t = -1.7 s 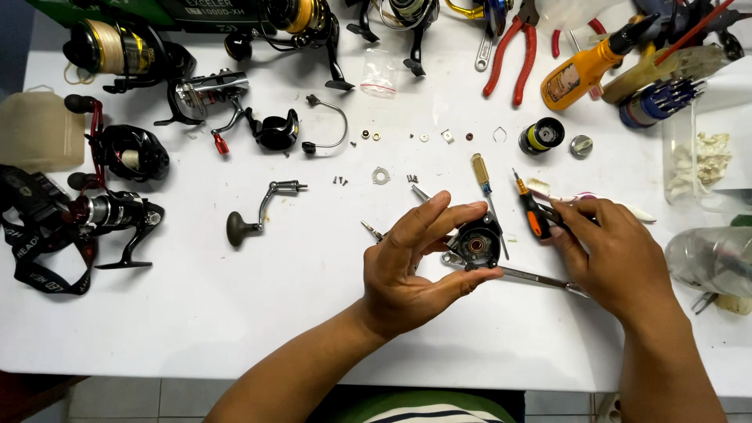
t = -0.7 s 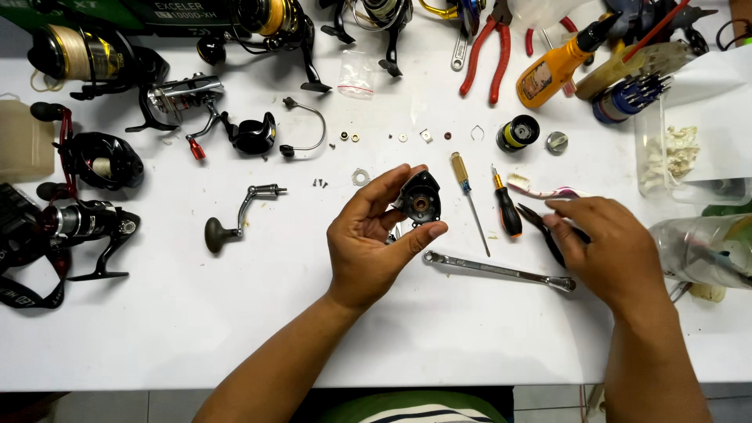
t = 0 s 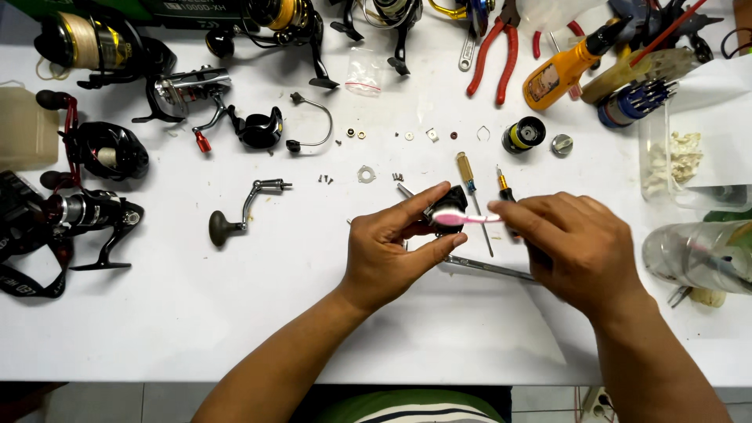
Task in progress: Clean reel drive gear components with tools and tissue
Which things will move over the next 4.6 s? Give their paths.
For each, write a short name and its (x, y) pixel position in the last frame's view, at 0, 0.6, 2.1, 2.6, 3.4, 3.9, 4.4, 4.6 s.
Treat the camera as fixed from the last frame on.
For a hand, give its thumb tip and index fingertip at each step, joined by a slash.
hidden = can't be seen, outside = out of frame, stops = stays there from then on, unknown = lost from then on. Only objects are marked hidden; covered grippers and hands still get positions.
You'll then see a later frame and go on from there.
black and silver reel side cover: (447, 209) (448, 208) (428, 199) (435, 204) (444, 217) (433, 199) (423, 188) (426, 191)
pink and white toothbrush: (499, 217) (509, 221) (557, 194) (563, 206) stops
left hand: (461, 240)/(442, 187) (459, 236)/(443, 189) (439, 233)/(425, 173) (446, 236)/(431, 179) (455, 248)/(449, 189) (446, 226)/(436, 175) (441, 214)/(424, 162) (443, 219)/(429, 166)
right hand: (532, 219)/(492, 206) (546, 232)/(503, 215) (559, 195)/(551, 187) (580, 188)/(569, 179) (581, 196)/(585, 190) (544, 208)/(547, 203) (728, 137)/(716, 131) (723, 138)/(718, 132)

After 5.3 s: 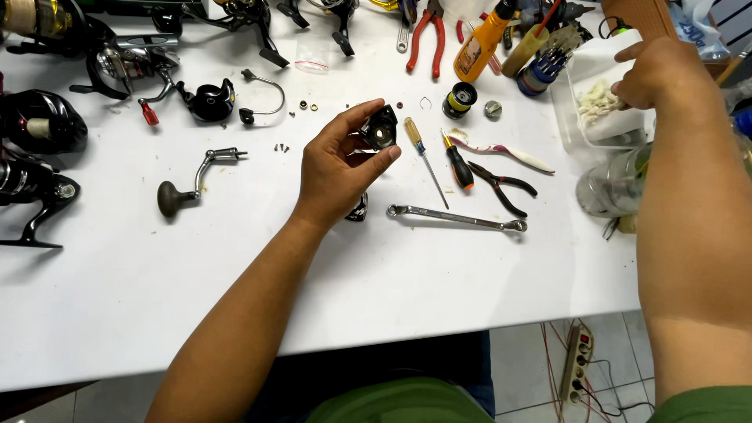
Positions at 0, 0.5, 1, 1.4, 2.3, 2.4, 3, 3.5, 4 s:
black and silver reel side cover: (380, 128) (381, 129) (392, 138) (390, 152) (404, 160) stops
crumpled stained tissue: (602, 100) (598, 88) (483, 117) (395, 151) (413, 163) (417, 166) (419, 153) (420, 164) (421, 162)
left hand: (395, 152)/(381, 104) (397, 153)/(381, 106) (407, 164)/(395, 115) (408, 180)/(397, 125) (419, 186)/(408, 132) (422, 187)/(411, 133) (420, 174)/(407, 122) (420, 175)/(412, 128) (425, 182)/(411, 135)
right hand: (618, 87)/(620, 63) (604, 69)/(612, 68) (507, 120)/(505, 104) (406, 158)/(394, 148) (416, 154)/(413, 153) (419, 151)/(419, 154) (420, 145)/(419, 143) (425, 159)/(417, 156) (421, 156)/(418, 157)

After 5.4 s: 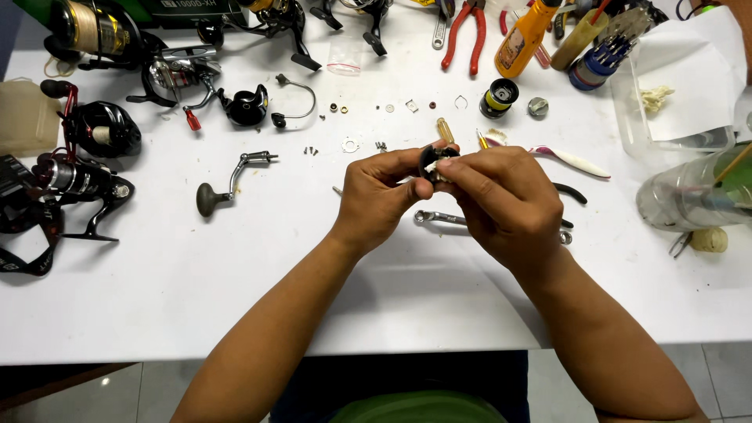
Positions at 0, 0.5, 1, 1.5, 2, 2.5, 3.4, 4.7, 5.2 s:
crumpled stained tissue: (437, 169) (442, 167) (439, 170) (441, 165) (441, 164) (474, 164) (496, 164) (523, 150) (508, 143)
left hand: (433, 185)/(441, 145) (438, 177)/(437, 142) (439, 178)/(427, 138) (448, 179)/(435, 145) (442, 180)/(435, 148) (409, 160)/(442, 140) (417, 170)/(450, 146) (410, 171)/(454, 155) (412, 174)/(446, 137)
right hand: (447, 177)/(438, 168) (444, 172)/(443, 160) (444, 167)/(439, 156) (439, 164)/(445, 161) (441, 166)/(445, 162) (487, 160)/(486, 153) (523, 155)/(511, 152) (547, 138)/(561, 120) (504, 186)/(542, 124)

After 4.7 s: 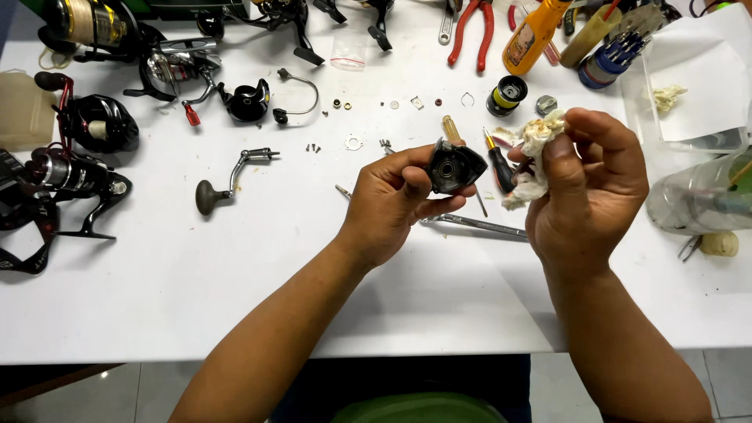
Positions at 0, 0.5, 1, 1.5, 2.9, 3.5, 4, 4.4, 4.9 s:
black and silver reel side cover: (455, 168) (455, 168) (436, 155) (444, 163) (445, 163) (451, 176) (452, 180) (443, 171) (442, 171)
crumpled stained tissue: (533, 150) (520, 144) (459, 161) (469, 166) (476, 161) (470, 169) (471, 175) (494, 160) (483, 167)
left hand: (417, 173)/(461, 155) (419, 175)/(453, 136) (410, 162)/(435, 127) (425, 175)/(439, 137) (456, 191)/(442, 130) (467, 208)/(452, 146) (472, 211)/(456, 148) (473, 192)/(449, 136) (465, 183)/(423, 132)
right hand: (558, 138)/(574, 121) (515, 189)/(555, 124) (446, 202)/(466, 181) (467, 185)/(490, 179) (486, 163)/(483, 153) (477, 170)/(473, 159) (483, 180)/(487, 165) (513, 159)/(512, 144) (497, 163)/(499, 149)

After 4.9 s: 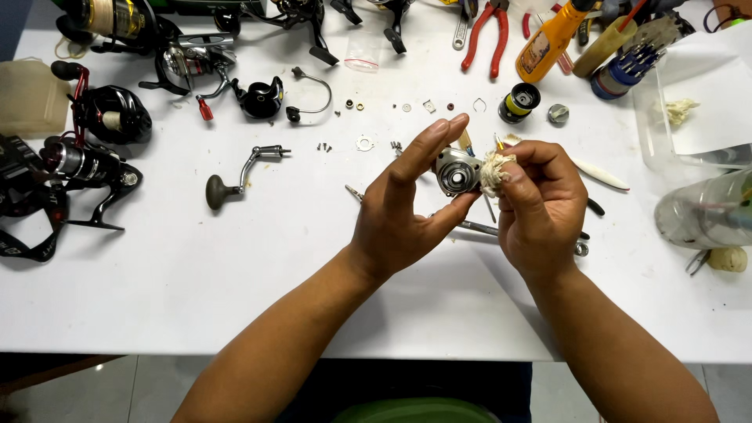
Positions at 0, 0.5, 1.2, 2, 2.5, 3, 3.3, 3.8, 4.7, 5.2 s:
black and silver reel side cover: (457, 174) (463, 178) (475, 197) (474, 185) (471, 186) (462, 176) (458, 154) (462, 169) (461, 165) (463, 172)
crumpled stained tissue: (496, 173) (500, 172) (487, 193) (527, 158) (497, 167) (531, 154) (482, 173) (491, 172) (469, 177) (526, 164)
left hand: (478, 187)/(442, 135) (485, 202)/(435, 142) (485, 211)/(480, 177) (488, 209)/(451, 145) (486, 207)/(453, 147) (489, 202)/(449, 124) (439, 161)/(465, 139) (442, 160)/(464, 145) (437, 182)/(469, 133) (423, 169)/(473, 134)
right hand: (510, 169)/(513, 155) (515, 164)/(513, 156) (464, 192)/(479, 175) (528, 162)/(546, 140) (487, 176)/(504, 156) (528, 160)/(542, 127) (476, 181)/(494, 168) (480, 174)/(507, 165) (475, 197)/(477, 191) (551, 180)/(548, 160)

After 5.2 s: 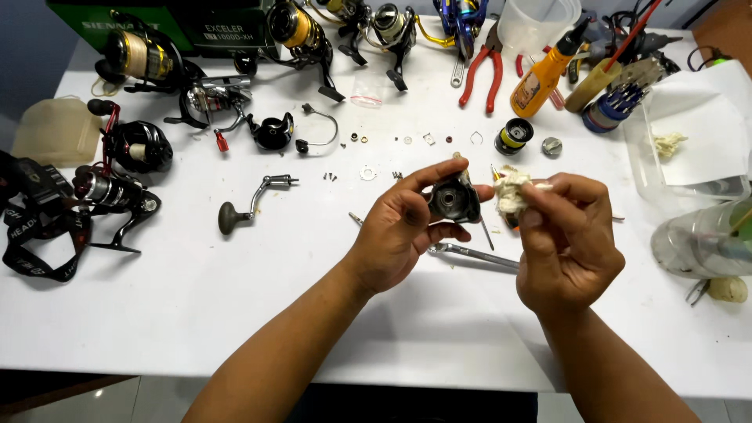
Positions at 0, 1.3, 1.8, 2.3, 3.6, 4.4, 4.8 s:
black and silver reel side cover: (454, 200) (459, 211) (464, 214) (470, 228) (467, 227) (316, 119) (361, 138)
crumpled stained tissue: (512, 193) (516, 204) (514, 220) (522, 232) (502, 206) (523, 179) hidden
left hand: (415, 198)/(464, 165) (434, 237)/(461, 177) (459, 248)/(459, 188) (468, 274)/(459, 207) (489, 240)/(472, 202) (305, 113)/(308, 99) (365, 145)/(361, 127)
right hand: (536, 208)/(532, 190) (529, 217)/(539, 210) (495, 221)/(524, 218) (504, 234)/(533, 229) (492, 215)/(500, 197) (526, 173)/(531, 160) (469, 206)/(447, 200)

